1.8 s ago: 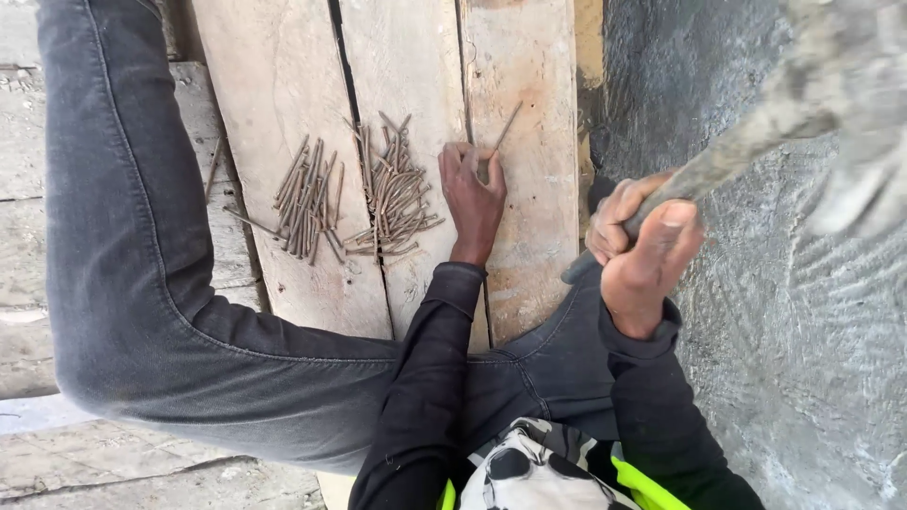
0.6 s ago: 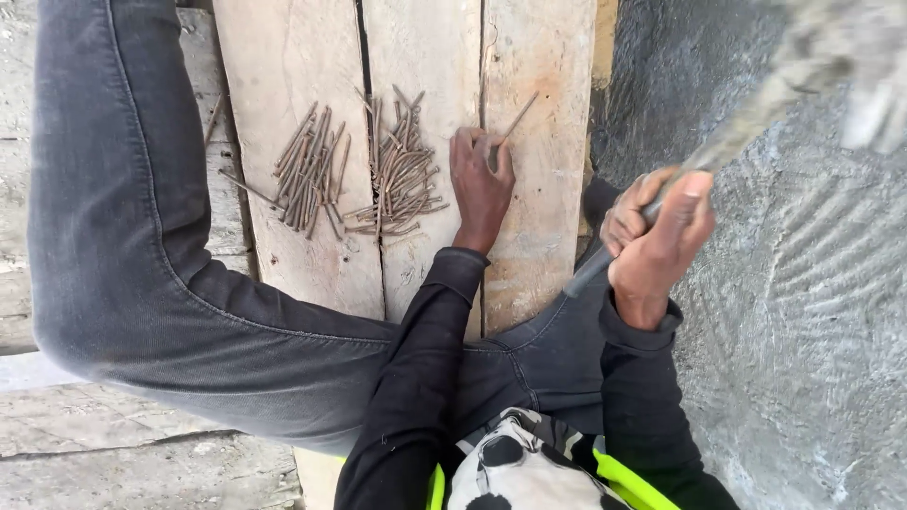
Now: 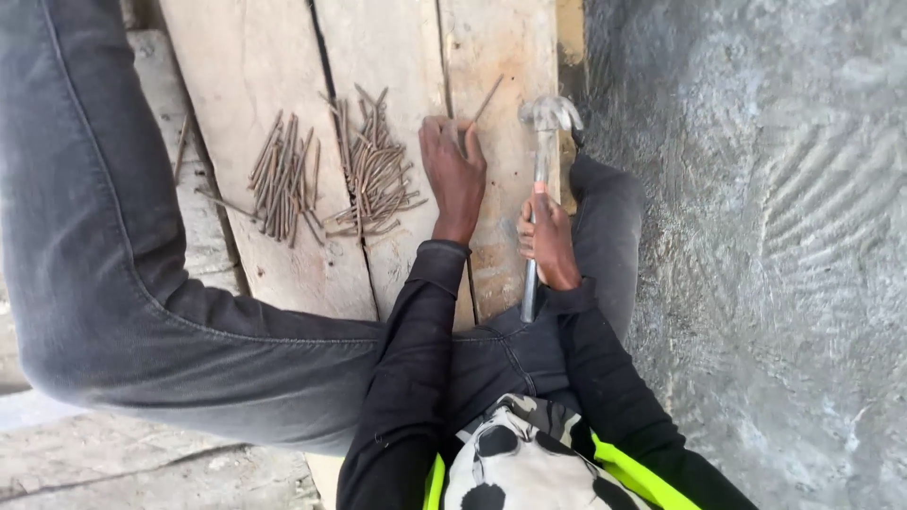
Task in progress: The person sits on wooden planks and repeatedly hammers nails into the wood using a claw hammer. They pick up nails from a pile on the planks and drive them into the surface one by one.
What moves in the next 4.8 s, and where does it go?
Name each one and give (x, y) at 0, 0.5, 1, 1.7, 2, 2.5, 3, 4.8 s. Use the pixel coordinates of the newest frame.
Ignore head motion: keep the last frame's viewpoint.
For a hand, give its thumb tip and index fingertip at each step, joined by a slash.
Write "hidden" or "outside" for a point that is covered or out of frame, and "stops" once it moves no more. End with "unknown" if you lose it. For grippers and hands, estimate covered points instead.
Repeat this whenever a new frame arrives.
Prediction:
claw hammer: (541, 177) (540, 175) (537, 171) (535, 171) (536, 171) (536, 171) (542, 167) (560, 180)
long rusty nail: (485, 102) (482, 89) (484, 97) (495, 101) (492, 102) (487, 102) (412, 104) hidden
left hand: (474, 122)/(471, 126) (458, 105)/(456, 104) (459, 111)/(458, 114) (474, 110)/(465, 121) (463, 110)/(463, 115) (466, 124)/(459, 110) (417, 101)/(417, 105) (522, 134)/(515, 124)
right hand: (543, 184)/(528, 218) (541, 179)/(525, 213) (538, 177)/(523, 211) (537, 175)/(520, 208) (538, 176)/(520, 208) (538, 177)/(520, 208) (541, 175)/(531, 204) (564, 190)/(548, 212)

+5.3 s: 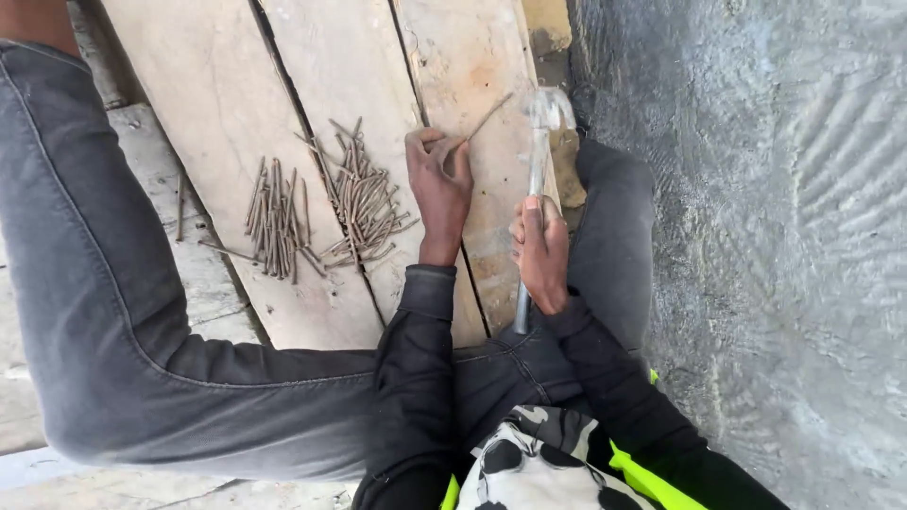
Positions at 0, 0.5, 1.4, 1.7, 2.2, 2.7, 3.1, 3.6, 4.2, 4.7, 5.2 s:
claw hammer: (536, 184) (517, 185) (586, 168) (517, 187) (562, 186) (526, 188) (575, 179) (551, 183) (564, 184) (533, 189) (535, 181)
long rusty nail: (488, 118) (477, 137) (492, 131) (485, 137) (491, 128) (483, 119) (480, 125) (481, 133) (484, 126) stops
left hand: (470, 143)/(465, 142) (468, 152)/(469, 150) (471, 159)/(473, 158) (471, 156)/(474, 155) (471, 159)/(469, 154) (464, 159)/(462, 155) (465, 159)/(462, 152) (464, 163)/(462, 159) (470, 159)/(464, 155) stops
right hand: (534, 197)/(517, 215) (520, 198)/(507, 213) (567, 201)/(548, 206) (521, 207)/(516, 212) (553, 208)/(538, 227) (521, 210)/(515, 235) (563, 202)/(540, 216) (544, 205)/(530, 223) (559, 202)/(541, 224) (540, 202)/(525, 229) (529, 203)/(520, 223)

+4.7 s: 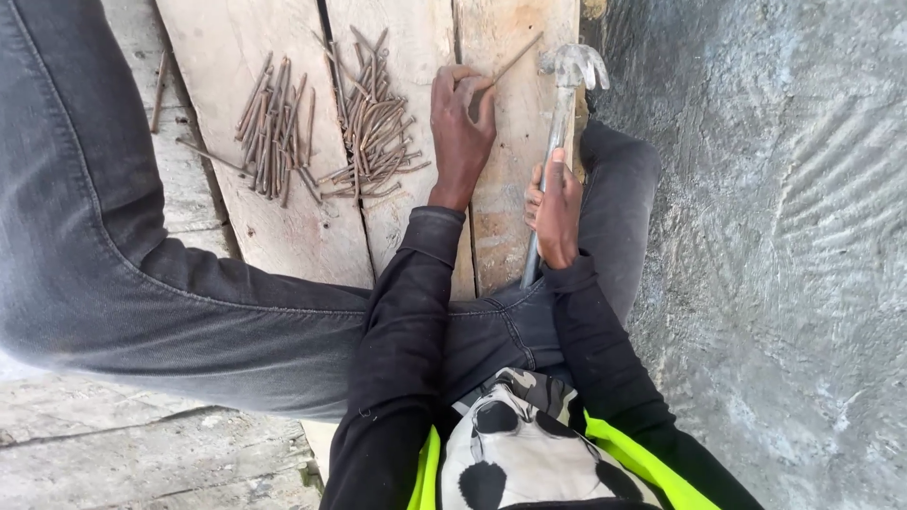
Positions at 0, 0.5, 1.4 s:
claw hammer: (558, 139) (568, 127) (577, 127)

